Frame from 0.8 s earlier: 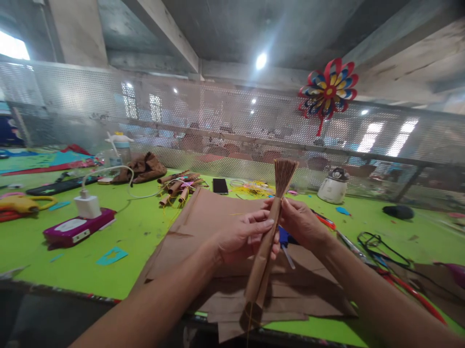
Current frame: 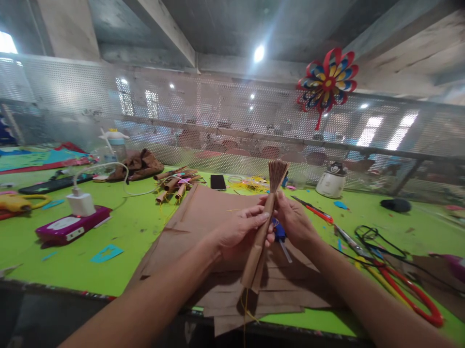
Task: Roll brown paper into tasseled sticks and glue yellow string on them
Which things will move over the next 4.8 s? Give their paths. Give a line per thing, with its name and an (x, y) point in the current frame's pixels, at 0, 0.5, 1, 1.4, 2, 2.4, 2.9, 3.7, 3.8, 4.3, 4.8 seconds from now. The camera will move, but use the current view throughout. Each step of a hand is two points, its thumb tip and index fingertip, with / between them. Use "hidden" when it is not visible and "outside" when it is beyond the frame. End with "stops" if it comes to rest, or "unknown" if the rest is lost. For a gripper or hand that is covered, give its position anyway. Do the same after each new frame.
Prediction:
tasseled brown paper roll with yellow string: (262, 235) (264, 229) (272, 224) (273, 225) (266, 233) (268, 238) (266, 234) (268, 232) (266, 230) (263, 222) (263, 226)
left hand: (271, 216)/(276, 215) (272, 215)/(276, 206) (279, 219)/(282, 208) (284, 222)/(289, 210) (275, 217)/(283, 212) (278, 224)/(284, 218) (274, 215)/(281, 208) (277, 217)/(282, 205) (274, 213)/(279, 203) (269, 210)/(271, 199) (264, 210)/(266, 198)
right hand: (278, 195)/(260, 200) (275, 197)/(255, 204) (279, 196)/(264, 205) (280, 195)/(266, 206) (280, 198)/(264, 205) (277, 198)/(267, 209) (283, 201)/(264, 209) (278, 201)/(269, 205) (281, 199)/(271, 199) (267, 210)/(259, 203) (269, 211)/(259, 207)

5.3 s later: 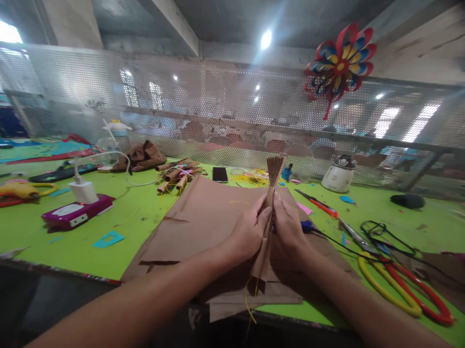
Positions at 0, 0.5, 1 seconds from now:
right hand: (274, 194)/(266, 207) (279, 191)/(269, 201) (281, 190)/(269, 195)

